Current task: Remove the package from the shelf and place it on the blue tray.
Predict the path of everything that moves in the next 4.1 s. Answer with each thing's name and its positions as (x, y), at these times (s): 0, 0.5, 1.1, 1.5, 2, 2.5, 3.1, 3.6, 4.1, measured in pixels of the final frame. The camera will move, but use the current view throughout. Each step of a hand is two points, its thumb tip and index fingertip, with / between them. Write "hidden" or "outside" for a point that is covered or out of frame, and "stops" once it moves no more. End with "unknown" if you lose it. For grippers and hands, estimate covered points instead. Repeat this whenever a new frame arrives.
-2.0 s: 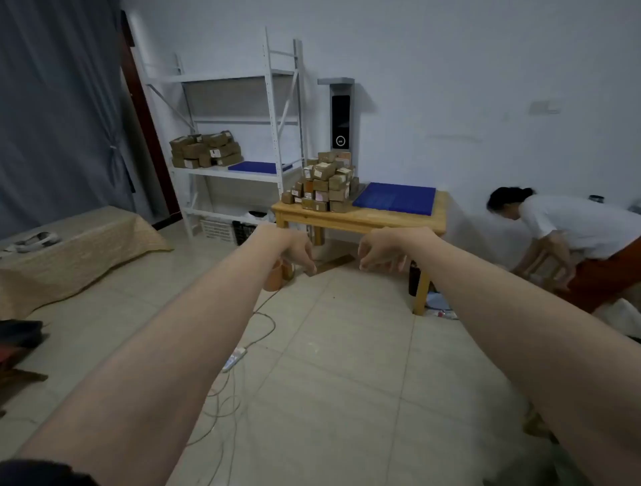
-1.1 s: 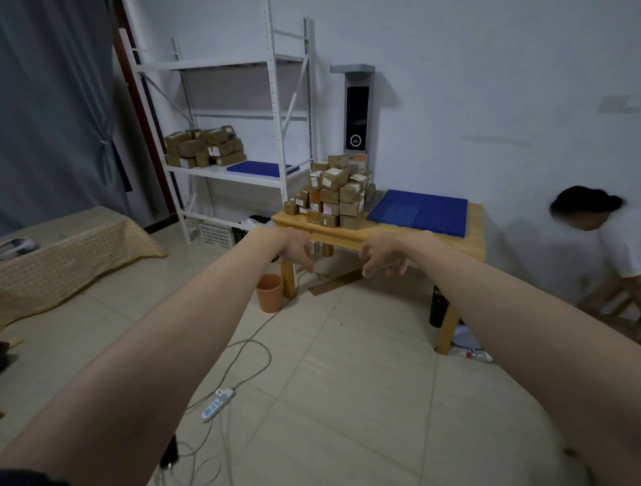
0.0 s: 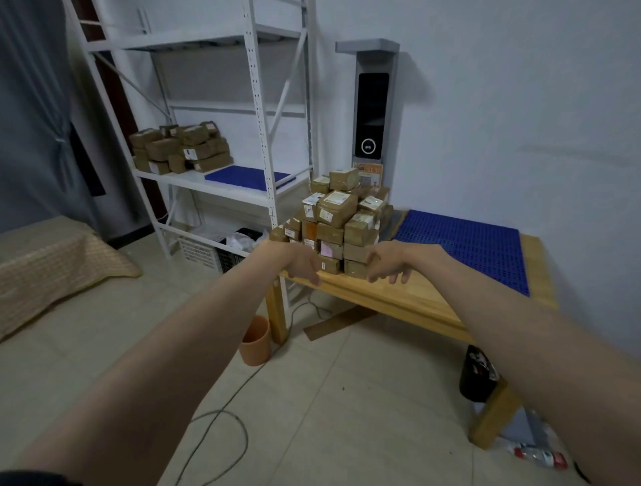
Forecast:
brown package with yellow-cornered label: (337, 207) (337, 207) (337, 207) (337, 207) (337, 203) (337, 196) (341, 189) (377, 197) (445, 216)
left hand: (320, 283)/(315, 271) (306, 238)/(304, 235) (314, 204)/(314, 203) (323, 197)/(322, 192) (326, 206)/(326, 201) (327, 205)/(332, 198) (331, 199)/(330, 195) (364, 210)/(372, 198) (431, 229)/(439, 217)
right hand: (367, 280)/(365, 261) (342, 236)/(343, 227) (343, 203)/(345, 199) (352, 198)/(358, 197) (344, 205)/(349, 206) (338, 200)/(339, 197) (341, 198)/(342, 192) (374, 212)/(388, 201) (442, 231)/(459, 218)

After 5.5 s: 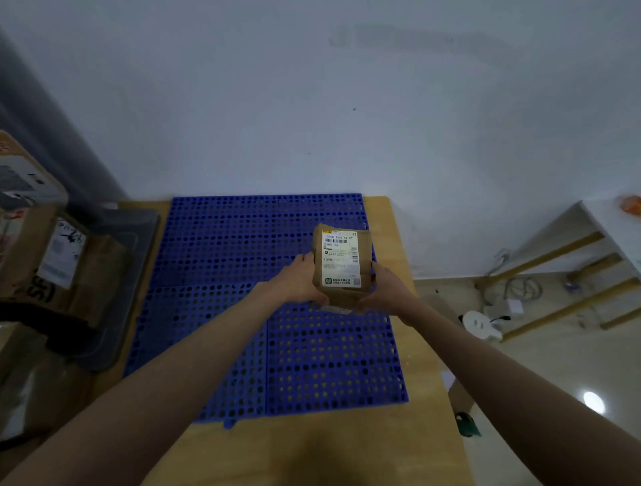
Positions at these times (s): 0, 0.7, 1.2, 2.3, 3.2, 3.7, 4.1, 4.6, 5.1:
brown package with yellow-cornered label: (343, 264) (347, 211) (341, 198) stops
cardboard box with red-printed tape: (42, 259) (42, 259) (42, 259) (42, 259) (42, 259) (42, 259) (16, 253) (13, 238) (101, 217)
left hand: (330, 304)/(320, 256) (339, 235)/(334, 206) (338, 216)/(320, 191) (205, 308)/(191, 283) outside outside outside outside (77, 273)/(38, 214)
right hand: (354, 312)/(362, 270) (364, 233)/(364, 212) (357, 215)/(362, 202) (271, 279)/(265, 251) (56, 304)/(82, 286) (8, 279)/(30, 282) (26, 290)/(36, 294) (15, 296)/(10, 287) (105, 270)/(112, 255)

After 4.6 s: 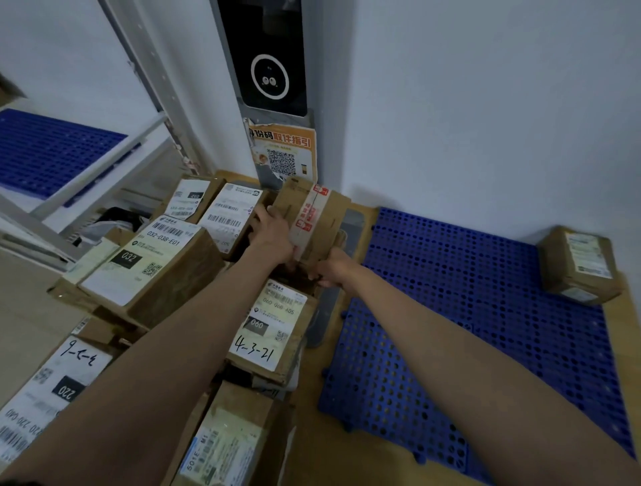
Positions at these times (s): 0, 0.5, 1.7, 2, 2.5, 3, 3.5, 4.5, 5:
cardboard box with red-printed tape: (309, 221) (388, 226) (519, 262) (519, 254) (518, 249) stops
left hand: (297, 263)/(266, 206) (377, 276)/(354, 213) (523, 294)/(497, 256) (516, 282)/(498, 234) (514, 277)/(501, 231) (518, 283)/(507, 231) (513, 304)/(495, 273) (348, 269)/(335, 247) (259, 229)/(255, 210)
right hand: (311, 273)/(306, 263) (397, 280)/(394, 265) (553, 296)/(553, 286) (551, 290)/(553, 282) (554, 283)/(555, 279) (561, 283)/(570, 276) (577, 296)/(591, 301) (395, 279)/(404, 268) (320, 263)/(326, 247)

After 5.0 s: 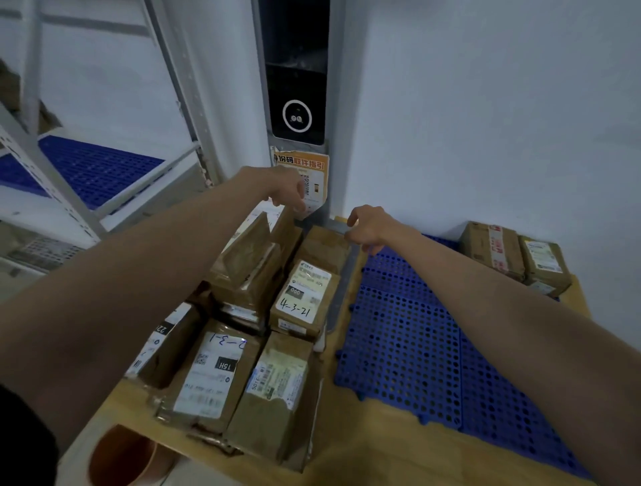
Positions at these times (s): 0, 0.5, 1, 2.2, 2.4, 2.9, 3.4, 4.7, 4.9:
cardboard box with large white barcode label: (273, 217) (273, 217) (273, 217) (272, 200) (279, 183) (330, 178) (393, 218) (457, 248) (457, 241)
left hand: (307, 211)/(301, 201) (257, 198)/(252, 186) (231, 196)/(221, 194) (248, 225)/(256, 215) (251, 210)/(263, 185) (299, 212)/(320, 180) (363, 252)/(377, 220) (444, 274)/(444, 247) (442, 263)/(443, 241)
right hand: (350, 236)/(352, 229) (314, 229)/(316, 220) (284, 215)/(288, 209) (274, 223)/(264, 218) (267, 217)/(284, 195) (332, 223)/(343, 186) (399, 264)/(410, 229) (467, 282)/(468, 261) (467, 272)/(465, 257)

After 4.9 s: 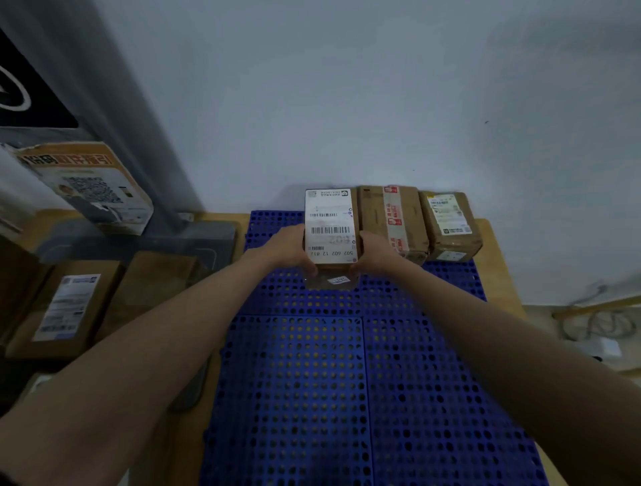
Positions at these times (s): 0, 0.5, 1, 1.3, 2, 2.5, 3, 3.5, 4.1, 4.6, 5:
cardboard box with large white barcode label: (332, 235) (336, 221) (335, 219) (329, 218) stops
plain brown taped box: (150, 291) (150, 291) (150, 291) (150, 291) (150, 291) (150, 291) (150, 291) (150, 291) (152, 293) (150, 292) (159, 275)
left hand: (316, 274)/(317, 237) (324, 255)/(321, 220) (320, 261)/(302, 220) (305, 279)/(294, 253) (161, 362)/(156, 309) outside (15, 392)/outside (100, 338)/(86, 332) (119, 347)/(115, 327) (117, 348)/(115, 315) (133, 321)/(112, 262)
right hand: (352, 277)/(348, 253) (351, 253)/(353, 237) (350, 255)/(362, 227) (355, 281)/(355, 253) (252, 356)/(268, 303) (88, 447)/(137, 374) (106, 391)/(141, 352) (158, 341)/(180, 325) (157, 332)/(185, 312) (144, 335)/(183, 290) (166, 325)/(192, 271)

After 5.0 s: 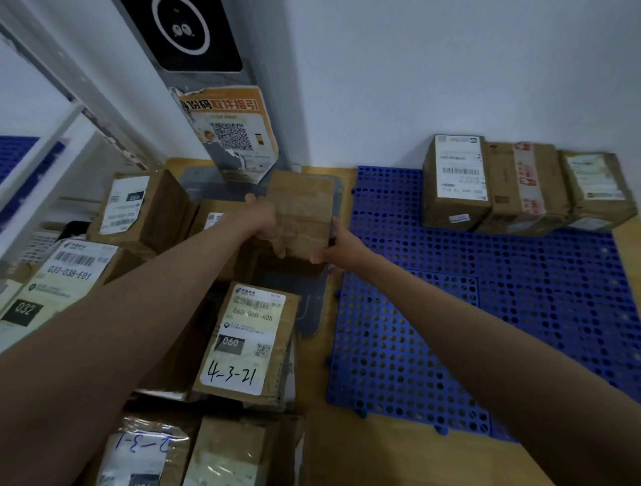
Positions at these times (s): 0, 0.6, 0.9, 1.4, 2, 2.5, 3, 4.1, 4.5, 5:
plain brown taped box: (299, 215) (389, 181) (395, 177) (396, 176) (397, 174) (394, 182) stops
small box marked 4-3-21: (246, 343) (246, 343) (246, 343) (246, 343) (246, 343) (246, 343) (246, 343) (258, 335) (256, 336) (326, 352)
left hand: (285, 253)/(261, 201) (373, 216)/(353, 176) (377, 207)/(361, 168) (372, 205)/(367, 171) (373, 207)/(363, 190) (366, 222)/(346, 195) (316, 262)/(286, 243) (215, 421)/(220, 338) (222, 403)/(204, 305) (280, 430)/(278, 325)
right hand: (311, 259)/(328, 215) (412, 214)/(421, 178) (420, 212)/(425, 183) (418, 205)/(430, 188) (422, 204)/(438, 181) (440, 216)/(452, 195) (413, 249)/(423, 236) (253, 416)/(273, 365) (257, 419)/(256, 379) (321, 458)/(329, 406)

